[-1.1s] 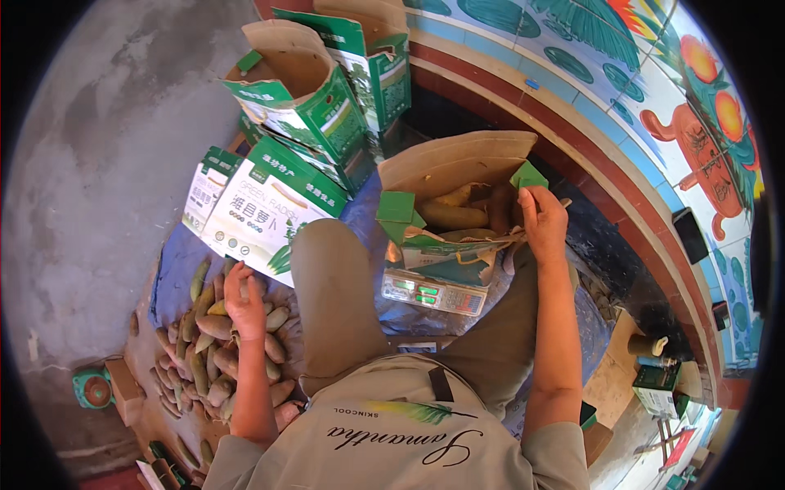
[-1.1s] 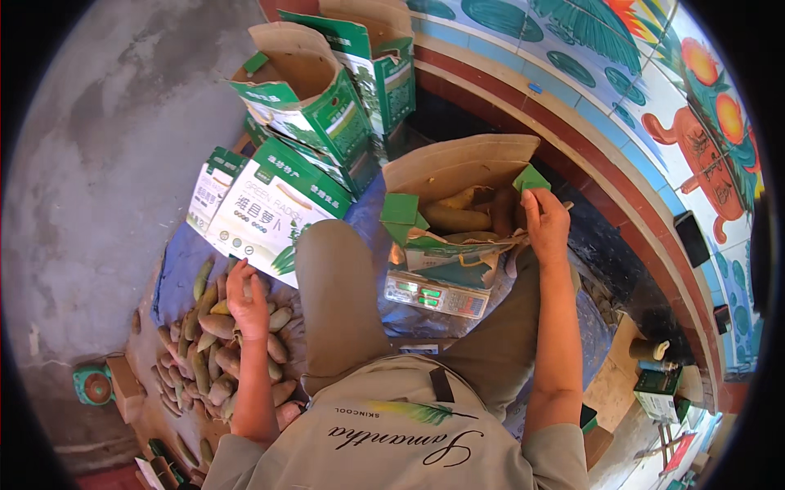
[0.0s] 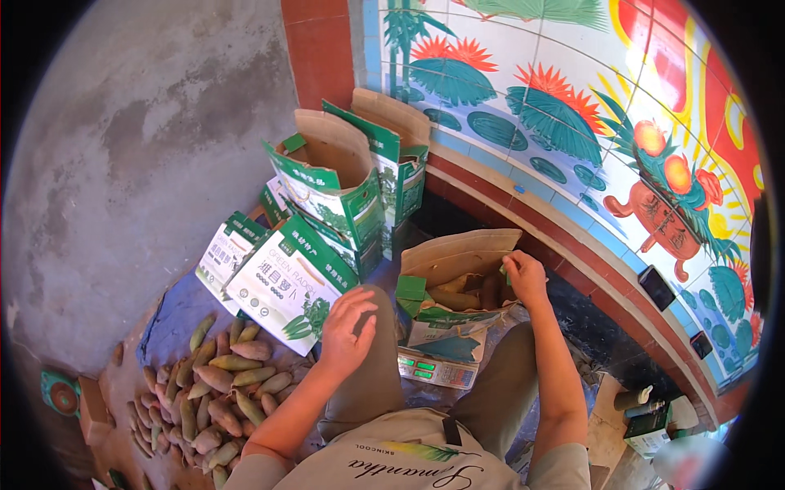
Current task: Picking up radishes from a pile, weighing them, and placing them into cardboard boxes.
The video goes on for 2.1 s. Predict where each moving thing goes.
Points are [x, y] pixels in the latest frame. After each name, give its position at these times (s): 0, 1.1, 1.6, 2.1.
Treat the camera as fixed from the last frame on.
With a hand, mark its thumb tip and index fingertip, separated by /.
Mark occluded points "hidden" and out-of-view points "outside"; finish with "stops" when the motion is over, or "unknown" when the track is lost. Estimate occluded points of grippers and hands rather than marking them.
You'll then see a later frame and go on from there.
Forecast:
open green cardboard box of radishes: [454, 288] [450, 278] [459, 285] [515, 312]
left hand: [374, 320]/[375, 311] [424, 313]/[420, 303] [431, 316]/[426, 310] [499, 329]/[497, 321]
right hand: [508, 261]/[510, 263] [482, 255]/[481, 254] [490, 269]/[489, 269] [565, 306]/[567, 309]

